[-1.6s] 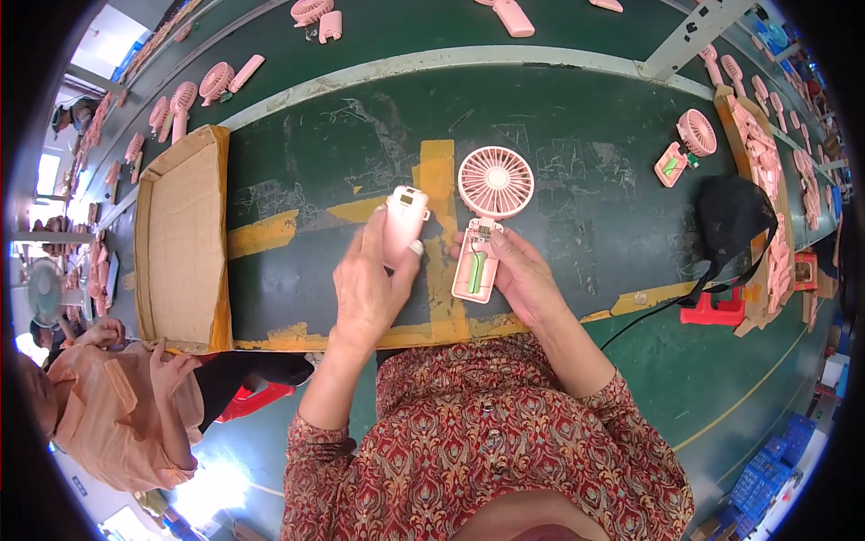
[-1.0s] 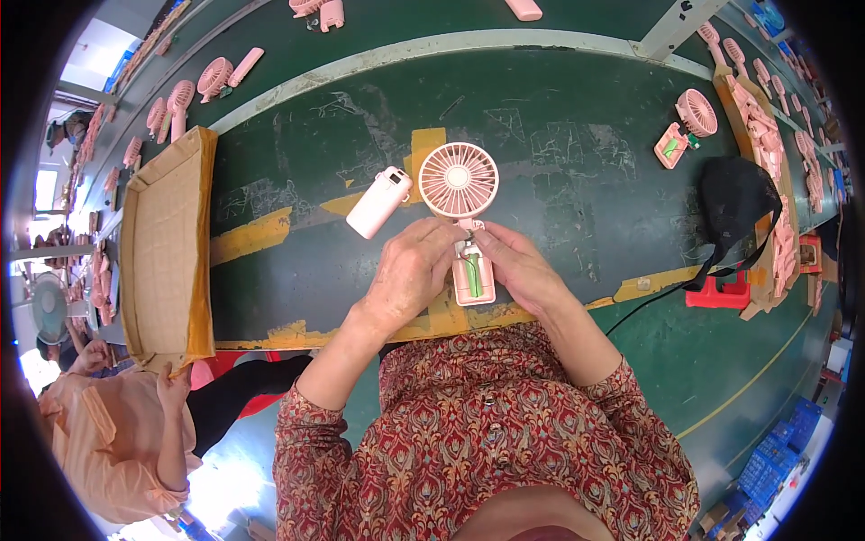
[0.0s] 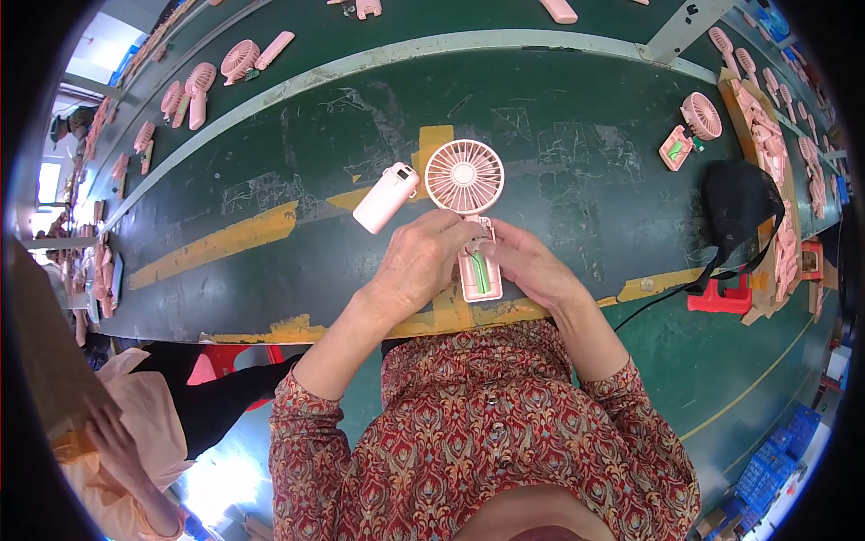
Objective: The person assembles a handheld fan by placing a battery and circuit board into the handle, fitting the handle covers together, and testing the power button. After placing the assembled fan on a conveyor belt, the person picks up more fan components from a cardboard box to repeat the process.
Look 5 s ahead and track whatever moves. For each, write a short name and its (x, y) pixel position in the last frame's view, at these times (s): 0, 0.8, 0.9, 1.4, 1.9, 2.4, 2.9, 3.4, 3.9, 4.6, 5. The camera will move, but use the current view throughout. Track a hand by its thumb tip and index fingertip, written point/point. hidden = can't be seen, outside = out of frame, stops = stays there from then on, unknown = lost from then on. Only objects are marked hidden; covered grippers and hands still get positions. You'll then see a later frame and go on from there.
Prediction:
pink handheld fan: (470, 211) (466, 207) (466, 209) (469, 215) (469, 217) (468, 220) (468, 222) (497, 213) (505, 195) (454, 19) outside
pink handle cover: (385, 197) (385, 197) (385, 197) (390, 209) (462, 265) (464, 266) (466, 265) (480, 262) (483, 243) (439, 56) outside
left hand: (455, 245)/(476, 228) (469, 244)/(475, 236) (465, 247)/(476, 234) (390, 234)/(370, 208) (469, 291)/(437, 244) (473, 295)/(440, 248) (478, 297)/(443, 250) (487, 280)/(480, 284) (489, 268)/(486, 266) (432, 86)/(443, 87) (447, 21)/(436, 2)
right hand: (484, 239)/(467, 228) (480, 247)/(461, 225) (482, 241)/(463, 225) (479, 237)/(458, 231) (477, 243)/(456, 229) (477, 261)/(454, 229) (469, 256)/(452, 231) (488, 246)/(474, 219) (492, 224)/(480, 201) (481, 132)/(474, 122) (473, 145)/(465, 135)

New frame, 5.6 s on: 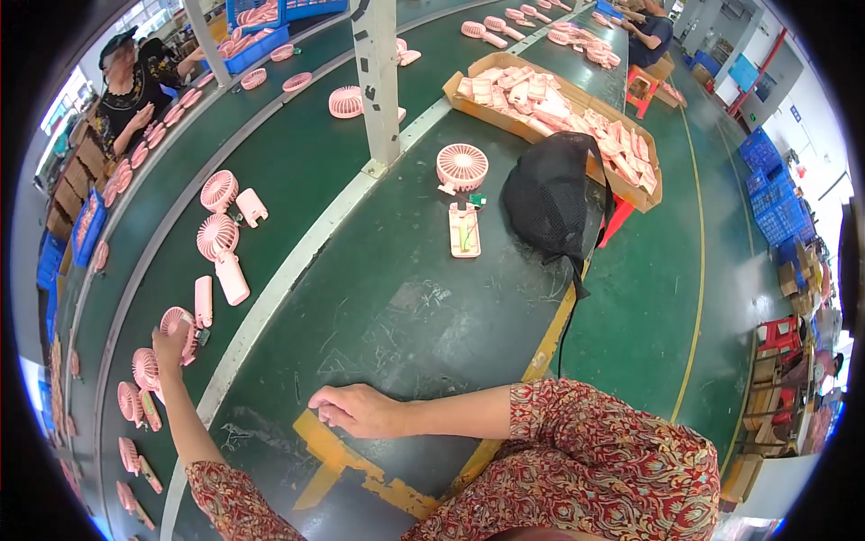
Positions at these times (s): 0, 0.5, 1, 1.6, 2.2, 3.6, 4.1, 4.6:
pink handheld fan: (186, 322) (179, 380) (302, 472) (323, 454) (320, 447) (303, 438) (309, 440) (318, 503)
black cap: (547, 193) (547, 193) (547, 193) (547, 193) (540, 186) (530, 208) stops
bunch of pink handle covers: hidden hidden hidden hidden hidden (587, 138) (599, 119) (557, 111)
left hand: (182, 318)/(163, 328) (203, 358)/(192, 348) (294, 439)/(278, 426) (284, 450)/(271, 437) (282, 451)/(269, 438) (281, 463)/(275, 452) (284, 458)/(275, 446) (314, 464)/(287, 452)
right hand: (329, 407)/(318, 401) (329, 406)/(318, 400) (414, 339)/(402, 333) (612, 171)/(614, 162) (565, 157)/(573, 155) (579, 136)/(583, 120) (597, 132)/(600, 124) (551, 98)/(551, 101)

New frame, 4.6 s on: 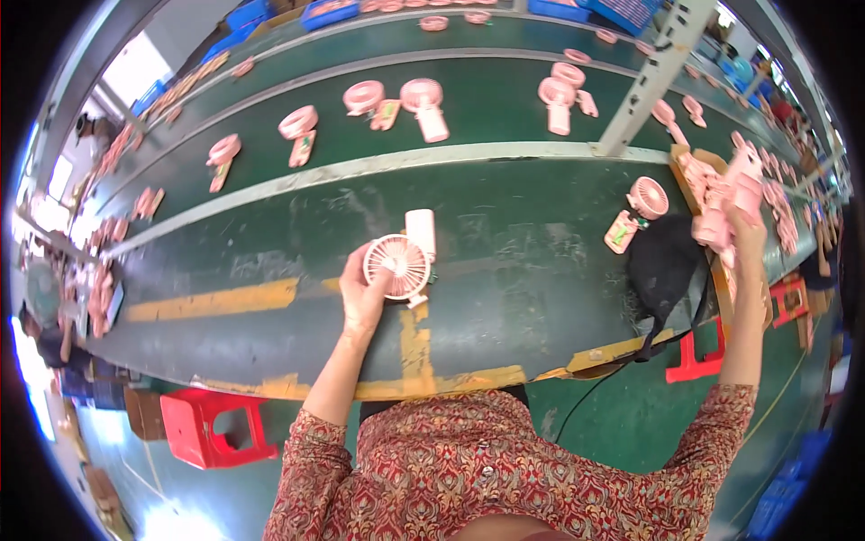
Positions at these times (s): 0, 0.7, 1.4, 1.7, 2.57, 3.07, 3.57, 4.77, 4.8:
pink handheld fan: (404, 257) (409, 317) (418, 308) (421, 312) (378, 293) (412, 331) (411, 330) (434, 310) (433, 310)
bunch of pink handle covers: (727, 200) (314, 257) (317, 260) (300, 272) stops
left hand: (388, 267)/(375, 244) (402, 321)/(388, 295) (411, 321)/(396, 294) (418, 323)/(402, 297) (331, 257)/(334, 238) (370, 304)/(373, 273) (387, 298)/(375, 274) (439, 335)/(429, 331) (438, 334)/(429, 331)
right hand: (729, 200)/(728, 205) (330, 284)/(312, 250) (378, 216)/(378, 200) (362, 222)/(353, 210) (423, 338)/(425, 325) (449, 318)/(435, 336) (427, 356)/(415, 353) (445, 323)/(433, 328) (446, 322)/(434, 327)

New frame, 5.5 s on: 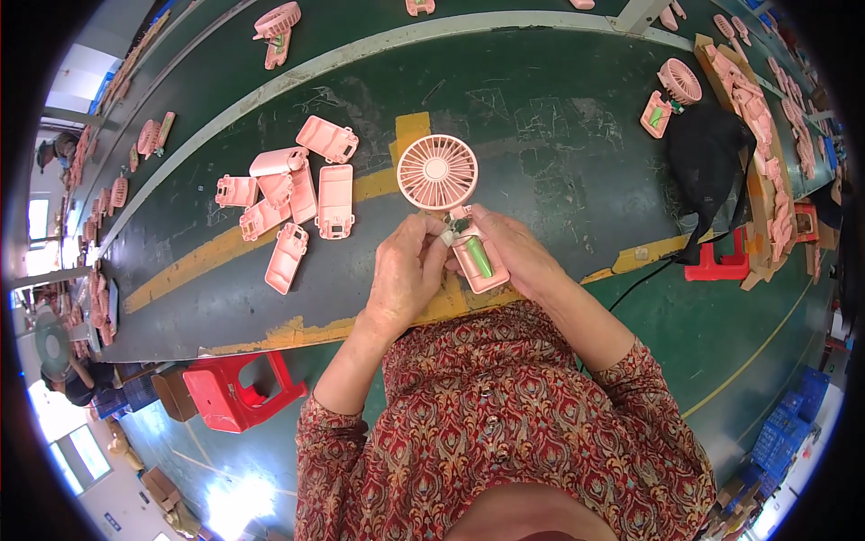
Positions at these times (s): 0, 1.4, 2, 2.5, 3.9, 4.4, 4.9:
left hand: (442, 239)/(438, 232) (453, 251)/(460, 223) (445, 253)/(458, 226) (451, 255)/(460, 228) (447, 253)/(459, 226) (448, 238)/(459, 221) (454, 228)/(460, 219)
right hand: (478, 205)/(452, 220) (472, 204)/(450, 221) (472, 215)/(454, 226) (465, 241)/(449, 228) stops

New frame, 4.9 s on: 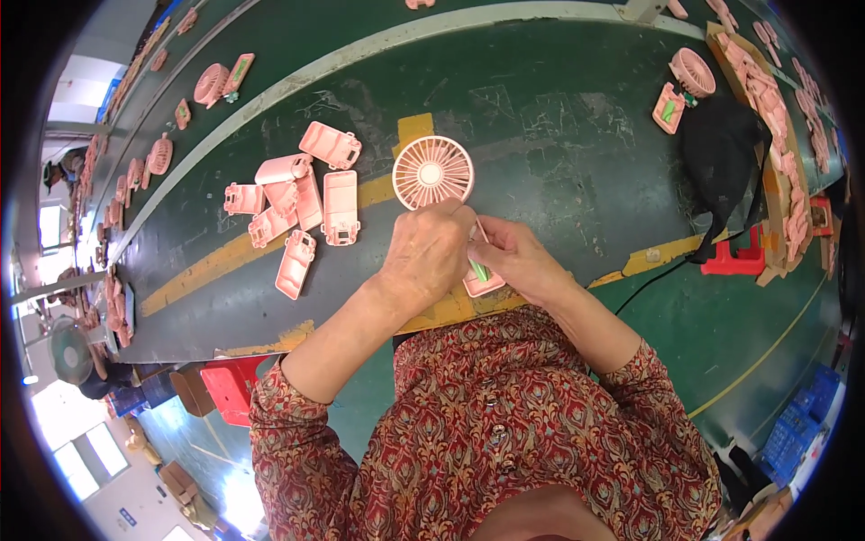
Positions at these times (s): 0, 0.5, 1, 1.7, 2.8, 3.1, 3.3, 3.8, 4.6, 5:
left hand: (460, 233)/(465, 223) (450, 242)/(451, 229) (441, 240)/(453, 228) (436, 243)/(443, 233) (438, 246)/(447, 233) (439, 240)/(443, 232) (439, 241)/(444, 233) (441, 241)/(447, 231) (453, 264)/(463, 229) (454, 249)/(462, 214)
right hand: (467, 243)/(455, 238) (467, 241)/(454, 234) (466, 241)/(452, 237) (467, 240)/(453, 232) (469, 219)/(452, 230) (472, 221)/(451, 229) (470, 221)/(450, 229) (473, 221)/(451, 230) (464, 245)/(452, 233) (469, 230)/(452, 231)

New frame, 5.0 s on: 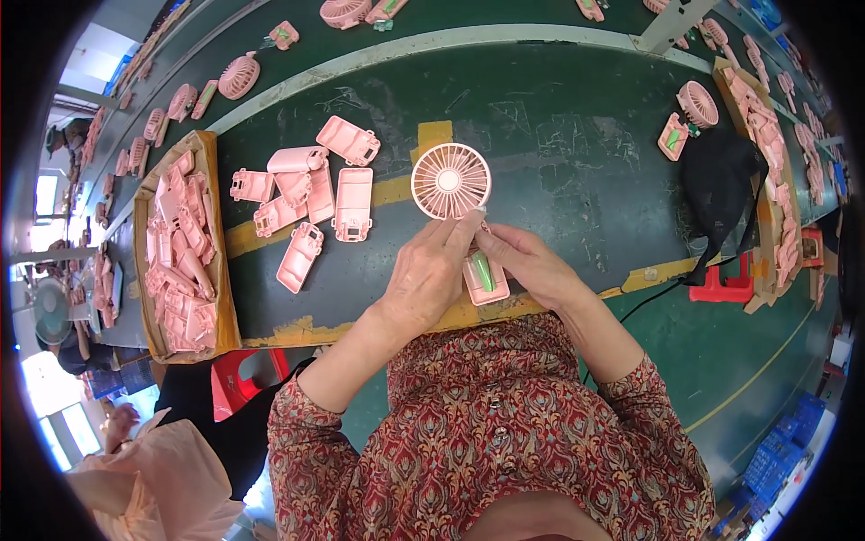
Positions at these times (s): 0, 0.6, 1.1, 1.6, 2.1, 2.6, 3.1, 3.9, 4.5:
pink handle cover: (353, 204) (353, 204) (353, 204) (366, 198) (402, 266) (400, 252) (391, 257) (452, 265) (459, 267)
left hand: (464, 253)/(476, 218) (457, 276)/(460, 253) (421, 250)/(418, 223) (349, 223)/(345, 211) (410, 215)/(397, 209) (416, 272)/(394, 226) (398, 286)/(367, 258) (461, 299)/(426, 246) (468, 300)/(438, 255)
right hand: (481, 235)/(463, 235) (484, 226)/(466, 232) (486, 229)/(467, 232) (485, 229)/(463, 232) (481, 238)/(460, 233) (476, 237)/(460, 236) (487, 240)/(461, 230) (475, 260)/(449, 228) (477, 271)/(451, 230)

